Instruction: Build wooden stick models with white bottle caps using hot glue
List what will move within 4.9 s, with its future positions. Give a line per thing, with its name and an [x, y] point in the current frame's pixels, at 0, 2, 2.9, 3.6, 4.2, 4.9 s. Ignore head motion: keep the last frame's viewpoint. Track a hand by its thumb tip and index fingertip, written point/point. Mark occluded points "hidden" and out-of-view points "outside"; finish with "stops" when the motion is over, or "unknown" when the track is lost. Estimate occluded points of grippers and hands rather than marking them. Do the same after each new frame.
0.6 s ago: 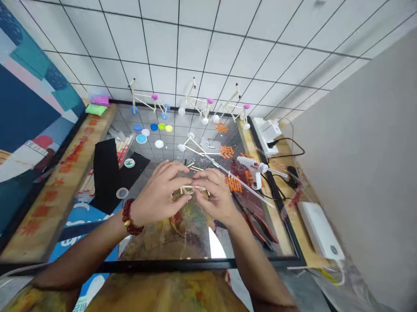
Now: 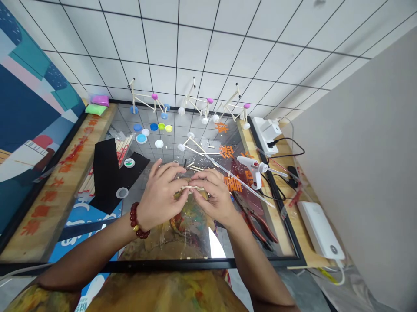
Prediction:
wooden stick model with white bottle cap: [187, 191] [180, 190] [178, 190] [178, 191] [178, 189] [181, 190]
left hand: [186, 186]/[188, 188] [115, 164]/[88, 166] [148, 166]/[141, 168] [149, 159]/[147, 169] [166, 178]/[163, 172] [179, 193]/[175, 193]

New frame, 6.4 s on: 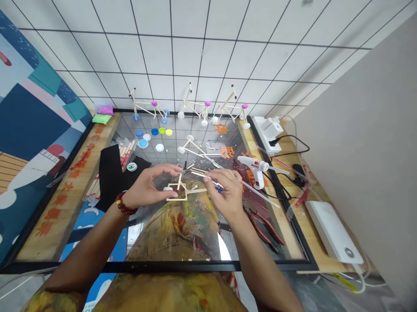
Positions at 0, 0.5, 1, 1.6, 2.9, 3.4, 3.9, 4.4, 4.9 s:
thin wooden stick: [202, 175] [199, 179] [197, 181] [195, 184] stops
left hand: [178, 193]/[178, 177] [180, 192]/[184, 177] [182, 191]/[190, 176] [183, 193]/[186, 173] [184, 192]/[187, 174] [184, 193]/[187, 174] [185, 192]/[188, 175] [184, 192]/[187, 175] [186, 197]/[190, 173]
right hand: [206, 178]/[204, 180] [204, 180]/[201, 183] [202, 182]/[199, 185] [200, 185]/[197, 188] [199, 187]/[195, 189] [199, 186]/[195, 188] [199, 185]/[195, 188] [198, 187]/[194, 189] [196, 187]/[195, 186]

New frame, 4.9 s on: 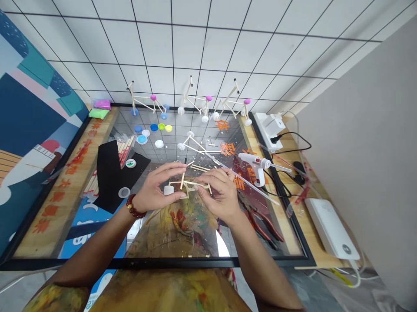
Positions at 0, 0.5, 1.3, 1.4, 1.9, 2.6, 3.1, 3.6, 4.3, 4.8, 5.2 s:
wooden stick model with white bottle cap: [184, 187] [185, 187] [196, 188] [196, 188] [195, 189] [195, 189] [182, 188] stops
left hand: [187, 195]/[190, 171] [190, 189]/[194, 176] [192, 186]/[197, 187] [191, 186]/[196, 188] [188, 185]/[194, 188] [189, 186]/[194, 187] [165, 182]/[167, 174] [176, 192]/[174, 189] [179, 175]/[179, 174] [186, 175]/[183, 169] [183, 174]/[181, 166]

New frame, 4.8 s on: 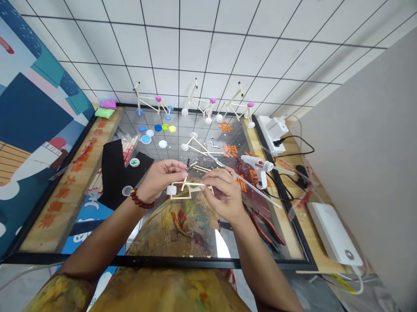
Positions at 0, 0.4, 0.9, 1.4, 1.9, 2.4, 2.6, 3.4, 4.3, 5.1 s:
thin wooden stick: [197, 184] [198, 183] [206, 174] [210, 188] [206, 209] stops
left hand: [190, 175]/[187, 169] [187, 174]/[185, 166] [180, 168]/[179, 162] [180, 170]/[179, 164] [182, 170]/[181, 165] [178, 169]/[177, 162] [177, 167]/[176, 161] [182, 168]/[181, 163] [182, 187]/[180, 166] [181, 187]/[178, 165]
right hand: [203, 185]/[201, 187] [205, 184]/[203, 187] [213, 178]/[212, 180] [216, 191]/[213, 190] [200, 192]/[199, 178] [185, 184]/[186, 188] stops

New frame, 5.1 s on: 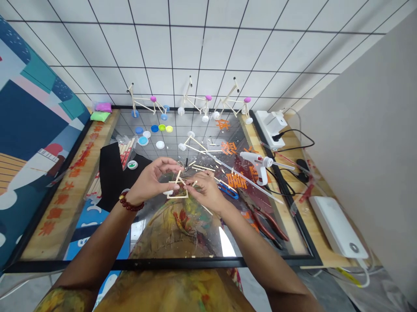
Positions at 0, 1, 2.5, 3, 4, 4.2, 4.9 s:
left hand: [179, 188]/[175, 165] [177, 184]/[180, 153] [179, 185]/[183, 155] [181, 185]/[184, 156] [182, 189]/[178, 153] stops
right hand: [185, 186]/[186, 188] [190, 192]/[185, 192] [188, 185]/[185, 186] stops

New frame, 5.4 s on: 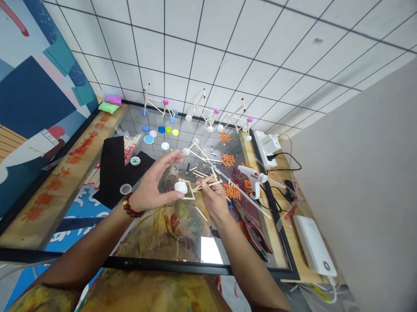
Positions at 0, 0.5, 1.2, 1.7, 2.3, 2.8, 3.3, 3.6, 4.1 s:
wooden stick model with white bottle cap: [195, 187] [186, 186] [183, 188] [187, 188] [215, 185] [184, 189] stops
left hand: [184, 195]/[180, 151] [186, 199]/[186, 154] [188, 196]/[194, 175] [182, 192]/[183, 154] [177, 184]/[180, 156] [179, 195]/[181, 155] [186, 199]/[193, 174] [186, 196]/[193, 181] [187, 197]/[192, 176]
right hand: [202, 183]/[202, 183] [193, 186]/[192, 185] [187, 190]/[184, 188] [194, 186]/[192, 184] [216, 183]/[215, 184] [190, 189]/[187, 188] [186, 190]/[184, 189] stops

